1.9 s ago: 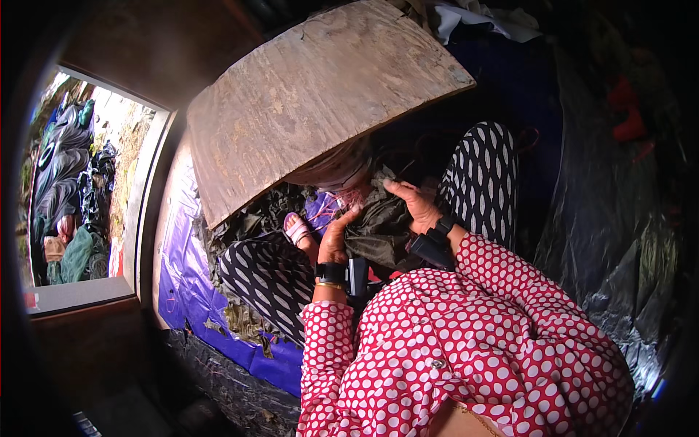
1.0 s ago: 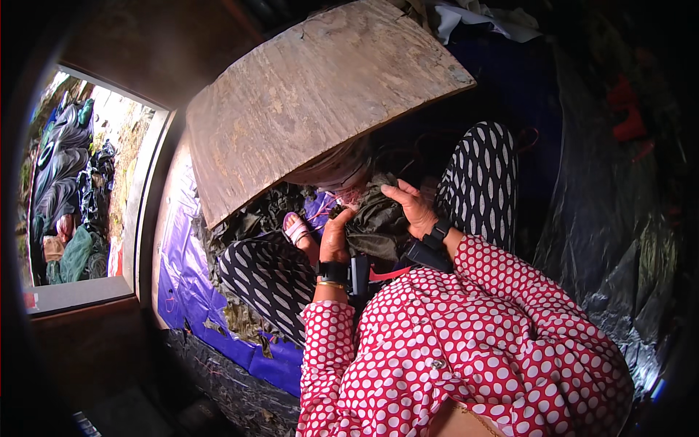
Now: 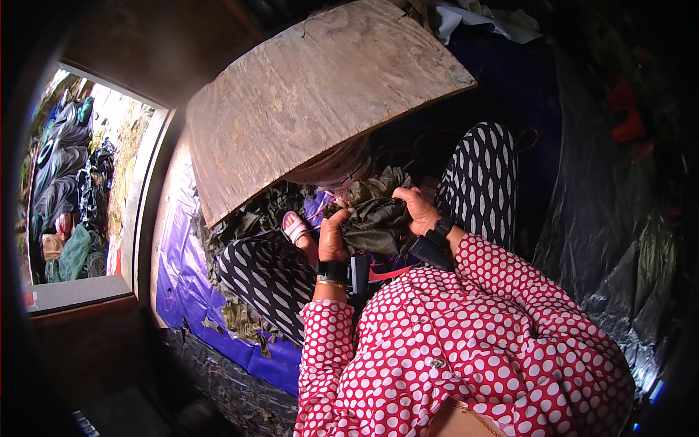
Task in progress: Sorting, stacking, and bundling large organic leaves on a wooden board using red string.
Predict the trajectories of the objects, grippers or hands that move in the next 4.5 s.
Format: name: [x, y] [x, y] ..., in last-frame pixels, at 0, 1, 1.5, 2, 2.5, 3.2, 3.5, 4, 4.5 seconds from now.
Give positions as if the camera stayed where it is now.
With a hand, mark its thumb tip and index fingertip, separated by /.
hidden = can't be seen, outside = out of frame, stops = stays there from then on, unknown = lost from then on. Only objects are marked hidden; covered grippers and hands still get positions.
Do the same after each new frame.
long dark olive-green kelp leaf: [376, 216] [360, 207] [377, 192] [350, 106] [326, 82] [330, 91] [324, 90] [316, 93] [316, 101]
left hand: [348, 211]/[353, 206] [340, 180]/[346, 181] [333, 185]/[334, 167] [349, 158]/[328, 119] [327, 108]/[327, 107] [205, 164]/[210, 165] [196, 174]/[204, 173] [214, 173]/[219, 171] [198, 180]/[198, 173]
right hand: [392, 191]/[390, 196] [365, 234]/[363, 189] [383, 196]/[374, 184] [360, 113]/[352, 105] [334, 85]/[329, 76] [421, 26]/[424, 27] [428, 38]/[436, 32] [409, 37]/[414, 17] [336, 119]/[337, 115]

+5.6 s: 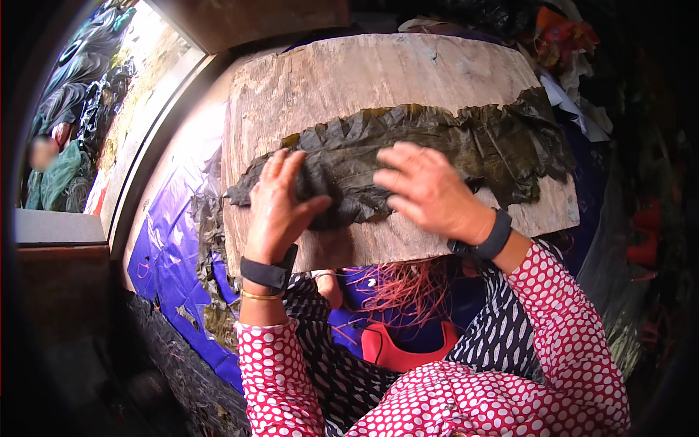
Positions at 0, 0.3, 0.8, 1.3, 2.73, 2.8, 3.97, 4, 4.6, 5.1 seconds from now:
long dark olive-green kelp leaf: [399, 140] [406, 160] [405, 177] [398, 194] [448, 207] [449, 208] [427, 193] [428, 188] [431, 182] [446, 187]
left hand: [320, 202]/[298, 153] [293, 207]/[269, 160] [327, 222]/[307, 183] [308, 221]/[288, 192] [254, 226]/[234, 211] [254, 225]/[234, 211] [218, 212]/[215, 215] [217, 213]/[215, 215] [191, 208]/[184, 209] [405, 254]/[407, 240]
right hand: [395, 199]/[387, 176] [385, 244]/[372, 217] [408, 241]/[404, 227] [416, 257]/[407, 239] [496, 180]/[492, 167] [498, 180]/[493, 168] [470, 159]/[468, 148] [471, 156]/[469, 145] [476, 224]/[475, 205] [494, 217]/[496, 204]

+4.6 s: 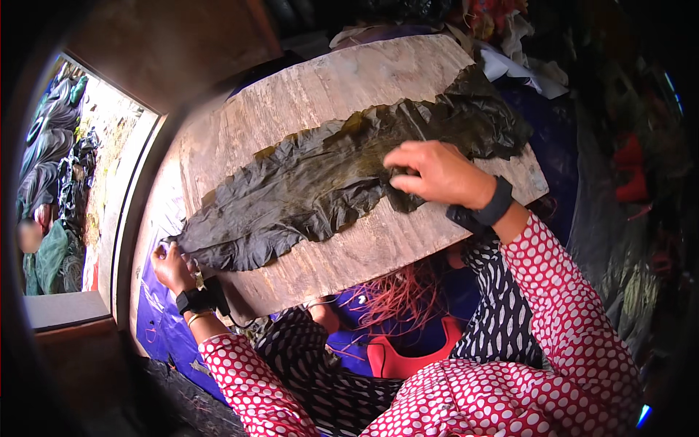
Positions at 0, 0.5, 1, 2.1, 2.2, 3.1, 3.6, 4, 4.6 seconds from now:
long dark olive-green kelp leaf: [358, 162] [365, 159] [378, 166] [379, 161] [375, 161] [372, 156] [371, 159] [378, 155] [312, 183]
left hand: [172, 240]/[166, 243] [348, 226]/[345, 213] [319, 226]/[317, 219] [351, 212]/[322, 164] [346, 212]/[316, 165] [335, 210]/[301, 169] [329, 210]/[296, 170] [325, 210]/[292, 170] [180, 242]/[178, 258]
right hand: [401, 181]/[396, 166] [420, 172]/[418, 160] [435, 160]/[436, 151] [425, 140]/[421, 120] [439, 125]/[444, 108] [429, 124]/[423, 105] [432, 125]/[425, 115] [454, 149]/[453, 145] [425, 145]/[435, 145]

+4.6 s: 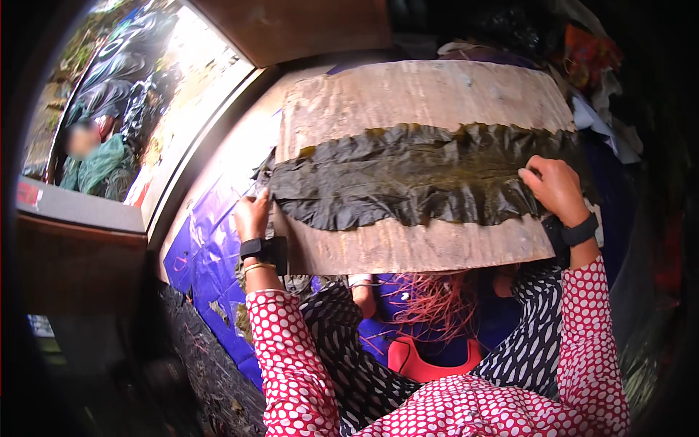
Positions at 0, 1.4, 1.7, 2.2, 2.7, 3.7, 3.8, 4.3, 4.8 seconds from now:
long dark olive-green kelp leaf: [421, 175] [426, 171] [459, 162] [470, 161] [467, 168] [470, 162] [474, 161] [479, 172] [506, 167]
left hand: [267, 189]/[258, 204] [233, 176]/[226, 170] [365, 132]/[360, 117] [378, 155]/[372, 147] [357, 178]/[344, 182] [369, 165]/[370, 151] [407, 175]/[412, 158] [420, 199]/[424, 178] [449, 194]/[456, 170]
right hand: [526, 172]/[534, 174] [460, 219]/[461, 213] [461, 214]/[462, 205] [480, 189]/[482, 185] [496, 172]/[498, 158] [445, 211]/[455, 198] [450, 206]/[458, 196] [492, 172]/[498, 167] [612, 170]/[611, 168]

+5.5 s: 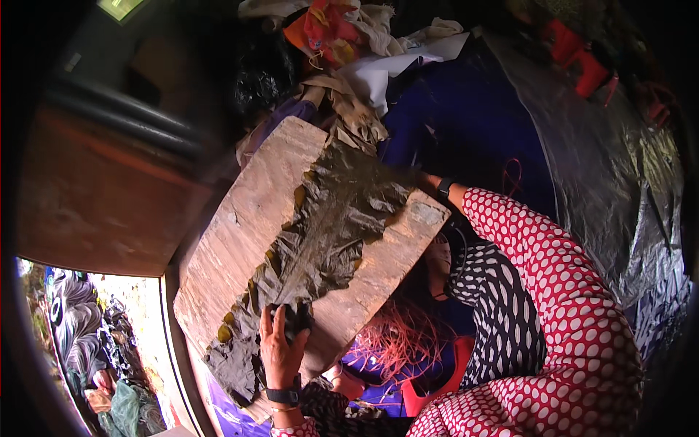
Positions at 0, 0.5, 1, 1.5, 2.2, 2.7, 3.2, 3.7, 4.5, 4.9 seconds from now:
long dark olive-green kelp leaf: [317, 246] [318, 239] [324, 234] [311, 247] [281, 286] [288, 279] [294, 272] [284, 283] [284, 299] [280, 303]
left hand: [305, 334]/[282, 309] [305, 341]/[281, 315] [304, 338]/[280, 312] [308, 327]/[284, 301] [305, 322]/[282, 300] [260, 314]/[248, 307] [271, 325]/[260, 324] [271, 327]/[261, 321] [223, 378]/[224, 380] [228, 380]/[227, 382]
right hand: [409, 170]/[406, 169] [401, 156]/[398, 150] unknown

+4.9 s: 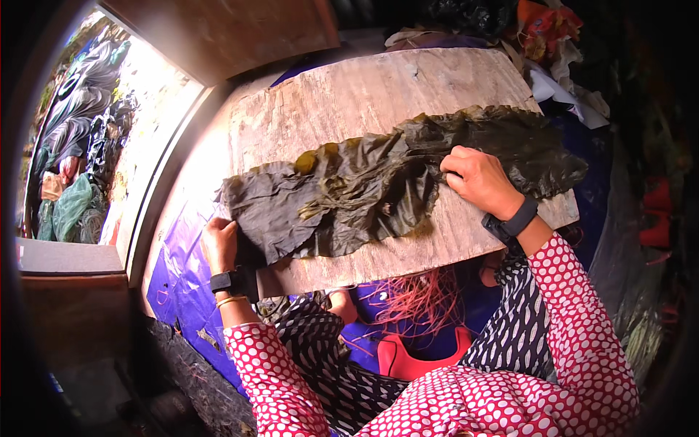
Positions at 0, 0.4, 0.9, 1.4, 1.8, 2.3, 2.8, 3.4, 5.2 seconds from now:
long dark olive-green kelp leaf: [388, 180] [409, 168] [438, 171] [446, 167] [469, 176] [471, 175] [471, 177] [438, 165] [377, 184]
left hand: [232, 223]/[227, 225] [204, 225]/[193, 223] [412, 203]/[419, 192] [453, 218]/[460, 201] [508, 134]/[506, 126] [493, 112]/[483, 111] [509, 102]/[494, 94] [294, 172]/[295, 164] [307, 182]/[308, 163]
right hand: [453, 173]/[450, 170] [431, 204]/[432, 189] [542, 159]/[547, 153] [531, 183]/[531, 181] [520, 184]/[516, 183] [523, 193]/[519, 191] [529, 180]/[530, 179] [516, 160]/[522, 162] [385, 157]/[378, 153]

